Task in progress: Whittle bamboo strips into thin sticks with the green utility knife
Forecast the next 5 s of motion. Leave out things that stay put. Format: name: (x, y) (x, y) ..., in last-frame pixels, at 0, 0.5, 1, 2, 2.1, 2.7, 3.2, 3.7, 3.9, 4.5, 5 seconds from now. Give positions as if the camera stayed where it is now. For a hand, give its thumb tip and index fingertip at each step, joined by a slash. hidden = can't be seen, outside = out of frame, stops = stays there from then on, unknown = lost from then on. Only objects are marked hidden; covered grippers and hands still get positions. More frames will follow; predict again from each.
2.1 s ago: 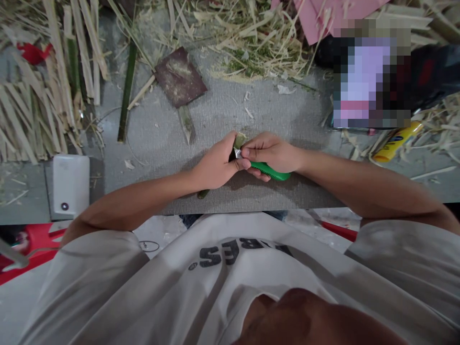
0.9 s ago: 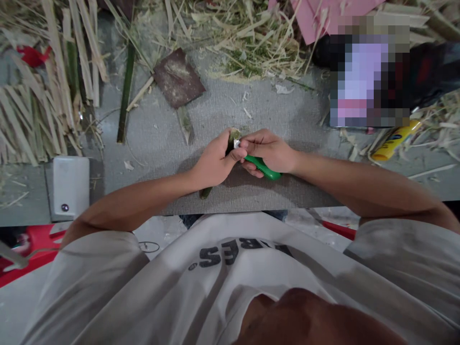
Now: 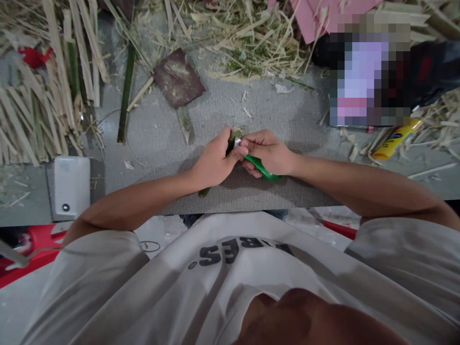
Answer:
short green bamboo strip: (229, 147) (229, 148) (229, 149) (227, 147) (226, 147) (226, 149) (226, 148) (226, 148) (227, 148) (228, 147) (225, 157)
left hand: (249, 151)/(230, 148) (249, 155)/(233, 149) (252, 160)/(232, 148) (249, 149)/(232, 134) (248, 150)/(232, 127) (244, 149)/(236, 127) (245, 158)/(225, 127) (244, 154)/(222, 137) (244, 153)/(223, 136) (243, 150)/(225, 138) (244, 141)/(232, 138)
right hand: (234, 145)/(246, 158) (235, 149)/(246, 161) (234, 152)/(248, 162) (237, 143)/(247, 153) (236, 144)/(247, 153) (234, 145)/(245, 156) (236, 144)/(246, 158) (235, 144)/(245, 158) (235, 147)/(246, 159) (241, 139)/(249, 153) (242, 144)/(244, 148)

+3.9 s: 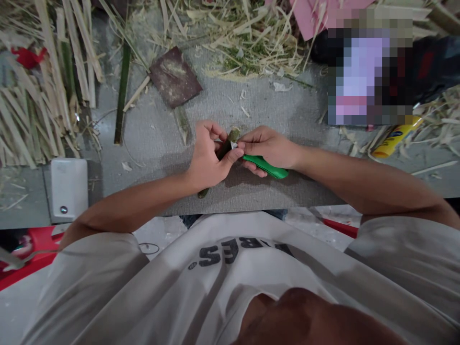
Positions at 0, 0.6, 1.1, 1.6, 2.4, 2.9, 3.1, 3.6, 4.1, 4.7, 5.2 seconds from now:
green utility knife: (259, 161) (257, 162) (261, 161) (261, 151) (263, 148) (263, 162) (263, 162) (263, 163) (262, 164) (259, 166) (257, 167)
short green bamboo strip: (225, 149) (226, 147) (223, 157) (226, 164) (218, 151) (228, 147) (227, 148) (227, 149) (229, 153) stops
left hand: (242, 153)/(221, 136) (242, 150)/(223, 138) (242, 141)/(230, 138) (238, 140)/(232, 135) (234, 139)/(221, 138) (246, 155)/(229, 144) (248, 157)/(231, 146) (248, 162)/(242, 128) (251, 158)/(243, 155) (249, 162)/(251, 147) (251, 160)/(252, 151)
right hand: (232, 147)/(245, 159) (239, 139)/(247, 153) (240, 144)/(242, 148) (237, 142)/(244, 142) (252, 118)/(250, 142) (237, 149)/(245, 166) (237, 150)/(246, 166) (238, 149)/(245, 164) (238, 152)/(245, 165) (239, 150)/(244, 166) (238, 152)/(240, 169)

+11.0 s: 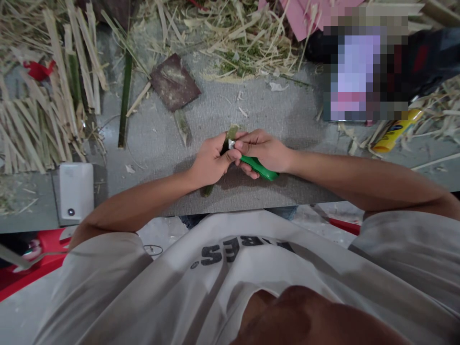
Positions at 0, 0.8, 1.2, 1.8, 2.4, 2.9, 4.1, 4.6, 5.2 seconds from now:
green utility knife: (254, 164) (256, 163) (256, 164) (253, 165) (257, 164) (259, 164) (260, 147) (260, 149) (262, 166)
left hand: (243, 156)/(246, 148) (244, 159)/(246, 151) (246, 161)/(247, 144) (244, 157)/(246, 144) (249, 164)/(247, 144) (249, 164)/(247, 147) (250, 162)/(243, 126) (250, 156)/(235, 146) (250, 166)/(234, 151)
right hand: (232, 144)/(239, 162) (233, 148)/(240, 166) (231, 150)/(241, 167) (233, 144)/(239, 164) (232, 152)/(242, 170) (232, 152)/(242, 169) (243, 132)/(249, 140) (255, 119)/(252, 143) (237, 153)/(245, 171)

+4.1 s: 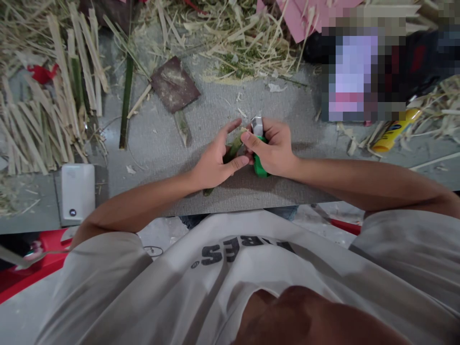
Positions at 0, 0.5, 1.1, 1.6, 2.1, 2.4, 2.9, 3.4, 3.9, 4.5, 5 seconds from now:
green utility knife: (259, 147) (258, 149) (261, 166) (261, 166) (259, 167) stops
left hand: (250, 162)/(242, 126) (250, 156)/(234, 146) (249, 166)/(233, 151) (246, 167)/(233, 153) (245, 166)/(233, 153) (244, 167)/(233, 152) (245, 159)/(232, 158) (250, 169)/(234, 157) (248, 156)/(234, 159) (246, 152)/(234, 160) (247, 158)/(235, 158)
right hand: (241, 132)/(248, 140) (254, 119)/(251, 143) (236, 153)/(244, 171) (235, 154)/(245, 168) (234, 153)/(242, 169) (234, 152)/(242, 169) (234, 148)/(244, 164) (234, 155)/(247, 167) (237, 150)/(245, 163) (236, 144)/(243, 162) (233, 149)/(243, 166)

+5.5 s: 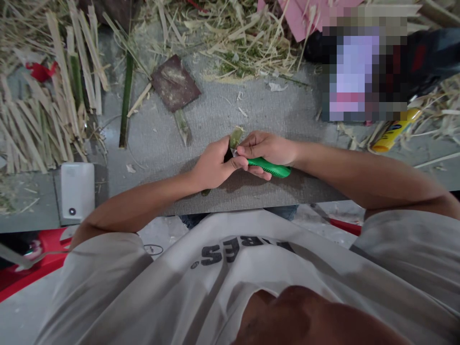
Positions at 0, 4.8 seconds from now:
green utility knife: (262, 164) (306, 128)
short green bamboo strip: (229, 152) (224, 139)
left hand: (249, 163)/(236, 160) (235, 144)/(223, 136)
right hand: (233, 152)/(246, 168) (295, 123)/(286, 124)

